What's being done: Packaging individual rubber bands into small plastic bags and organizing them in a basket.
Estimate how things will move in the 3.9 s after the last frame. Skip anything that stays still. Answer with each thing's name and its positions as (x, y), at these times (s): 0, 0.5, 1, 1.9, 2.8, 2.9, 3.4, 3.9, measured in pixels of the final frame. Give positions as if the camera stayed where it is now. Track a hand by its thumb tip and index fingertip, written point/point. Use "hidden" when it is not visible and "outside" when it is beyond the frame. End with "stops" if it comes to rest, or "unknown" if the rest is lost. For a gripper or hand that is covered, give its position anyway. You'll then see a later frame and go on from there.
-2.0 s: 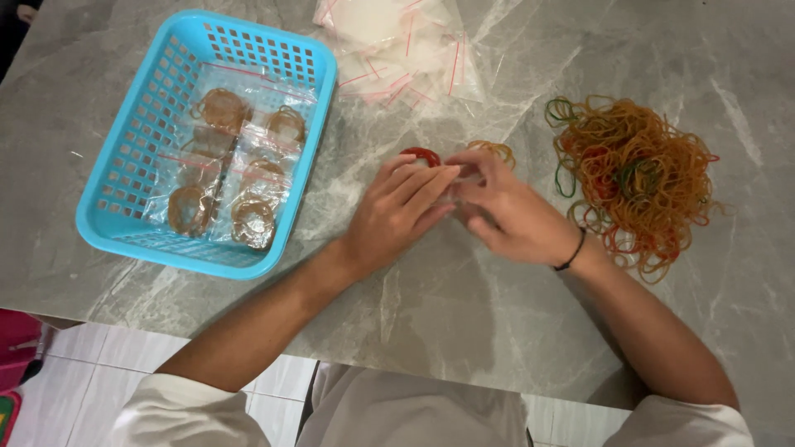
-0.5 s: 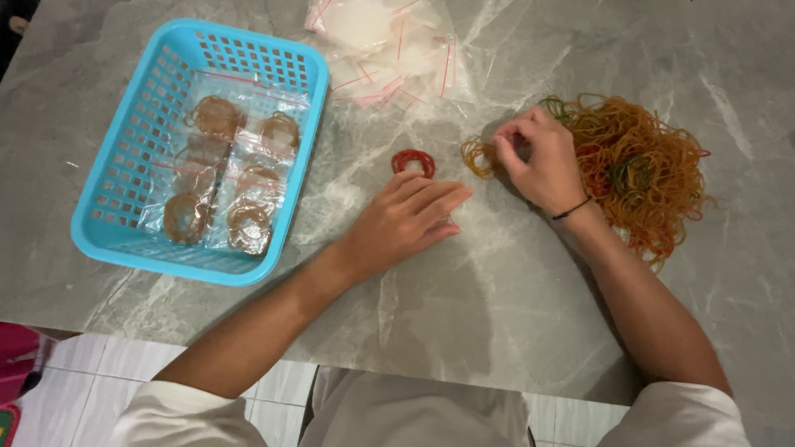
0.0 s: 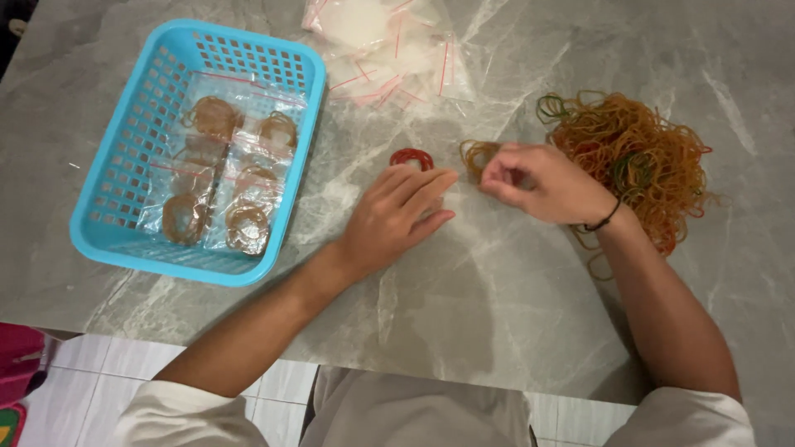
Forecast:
yellow rubber band: (479, 170) (471, 215) (472, 209) hidden hidden hidden hidden hidden
right hand: (486, 189)/(493, 186) (484, 227)/(484, 200) (483, 214)/(495, 202) (459, 202)/(462, 197) (457, 216)/(439, 210) (453, 221)/(434, 213) (450, 221)/(438, 211) (460, 210)/(441, 207)

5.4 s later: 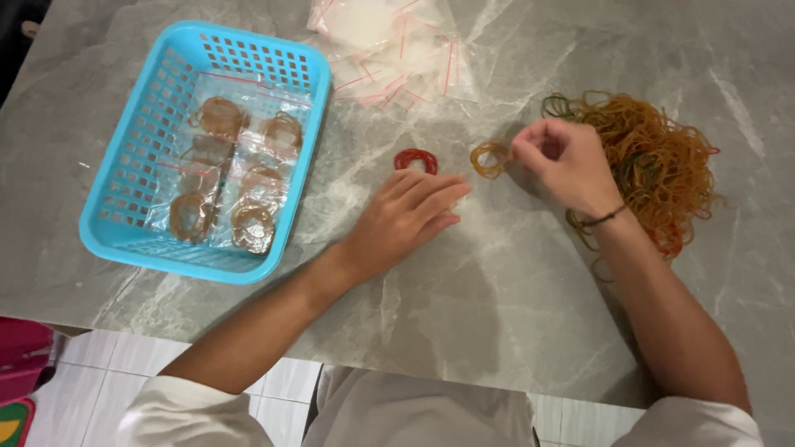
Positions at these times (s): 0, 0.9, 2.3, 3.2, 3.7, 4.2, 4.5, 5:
yellow rubber band: (501, 153) (482, 188) hidden hidden hidden hidden hidden hidden
yellow rubber band: hidden hidden hidden hidden hidden (493, 156) (506, 150) (473, 213)
left hand: (460, 216)/(472, 184) (458, 214)/(472, 184) (455, 213)/(467, 178) (459, 215)/(468, 180) (453, 208)/(462, 174) stops
right hand: (514, 148)/(515, 148) (496, 196)/(500, 188) (463, 197)/(456, 193) (469, 221)/(445, 201) (518, 169)/(493, 151) (509, 161)/(506, 157) (527, 144)/(522, 143) (488, 214)/(490, 202)

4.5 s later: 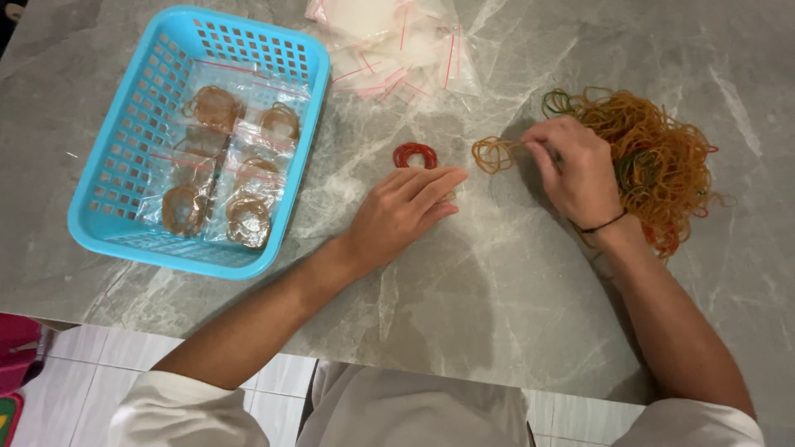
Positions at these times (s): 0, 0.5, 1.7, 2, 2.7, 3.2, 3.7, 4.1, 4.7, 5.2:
yellow rubber band: (508, 147) (474, 210) (475, 197) hidden hidden hidden hidden hidden hidden hidden
yellow rubber band: hidden hidden hidden hidden hidden hidden hidden (495, 154) (501, 150) (501, 175)
right hand: (530, 141)/(524, 139) (489, 211)/(492, 199) (488, 205)/(493, 201) (480, 202)/(482, 200) (462, 196)/(467, 190) (482, 197)/(456, 183) (525, 157)/(509, 144) (508, 162)/(505, 158) (516, 155)/(516, 149) (509, 180)/(512, 177)

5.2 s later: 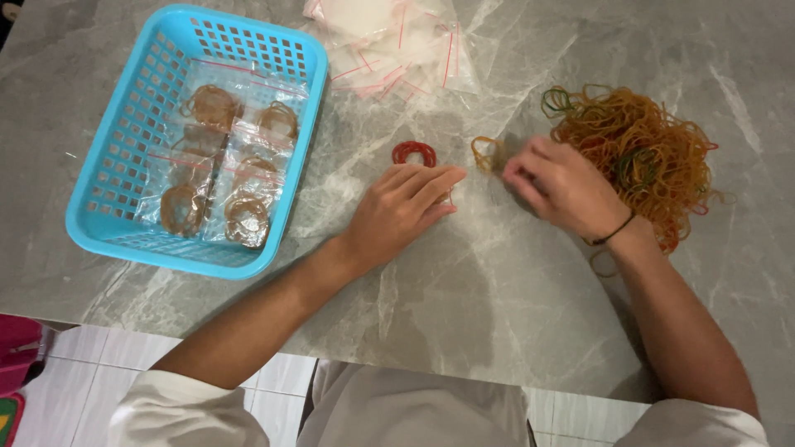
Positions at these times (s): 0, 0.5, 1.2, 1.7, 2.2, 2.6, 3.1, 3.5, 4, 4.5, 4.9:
yellow rubber band: (501, 173) (484, 183) (475, 200) (477, 197) hidden hidden hidden hidden hidden hidden hidden
yellow rubber band: hidden hidden hidden hidden hidden hidden hidden (487, 154) (501, 153) (510, 149) (479, 192)
right hand: (508, 177)/(511, 175) (502, 197)/(509, 184) (492, 203)/(498, 199) (495, 198)/(499, 195) (465, 199)/(467, 192) (462, 199)/(458, 194) (524, 149)/(514, 140) (504, 165)/(504, 158) (521, 170)/(527, 146) (531, 155)/(541, 149) (502, 197)/(510, 192)

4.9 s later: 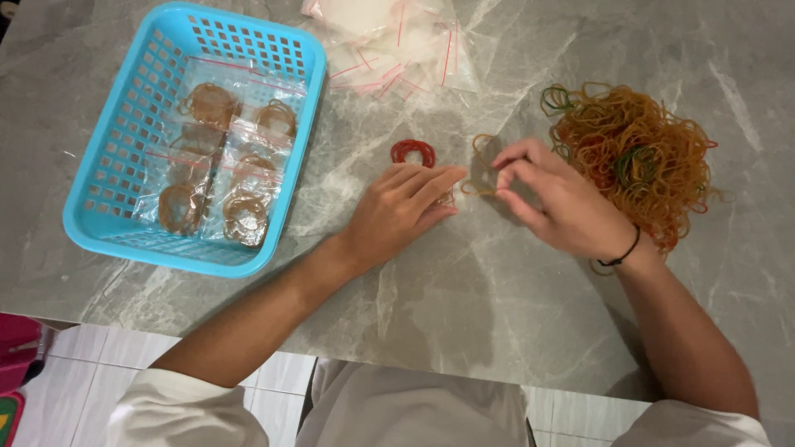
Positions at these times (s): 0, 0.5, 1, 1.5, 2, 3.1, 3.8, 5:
yellow rubber band: (484, 149) (484, 149) (484, 149) (484, 149) (484, 149) (483, 147) (459, 181) hidden
right hand: (500, 195)/(508, 190) (493, 205)/(502, 200) (496, 200)/(500, 197) (458, 199)/(463, 191) (476, 198)/(455, 189) (493, 154)/(496, 153) (471, 182)/(472, 178) (461, 197)/(439, 200)

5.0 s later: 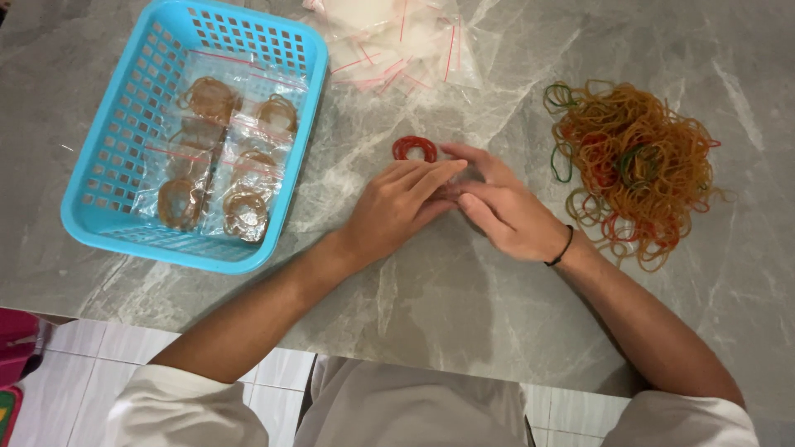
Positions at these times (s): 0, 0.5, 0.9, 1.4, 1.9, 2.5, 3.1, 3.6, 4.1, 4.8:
small clear zip bag: (450, 190) (451, 191) (445, 190) (447, 188) (451, 189) (449, 183) (456, 187) (451, 187) (448, 187) (469, 164)
left hand: (451, 201)/(463, 163) (455, 201)/(463, 165) (456, 199)/(464, 160) (454, 197)/(463, 159) (453, 199)/(465, 164) (454, 184)/(445, 140) (456, 180)/(449, 170) (451, 169)/(463, 165) (450, 165)/(462, 158) (477, 120)/(480, 114)
right hand: (463, 194)/(441, 197) (462, 204)/(436, 197) (488, 188)/(462, 167) (456, 214)/(445, 186) (463, 204)/(443, 196) (477, 183)/(469, 181) (484, 182)/(480, 174) (479, 193)/(464, 183) (479, 193)/(467, 175) (498, 163)/(486, 155)

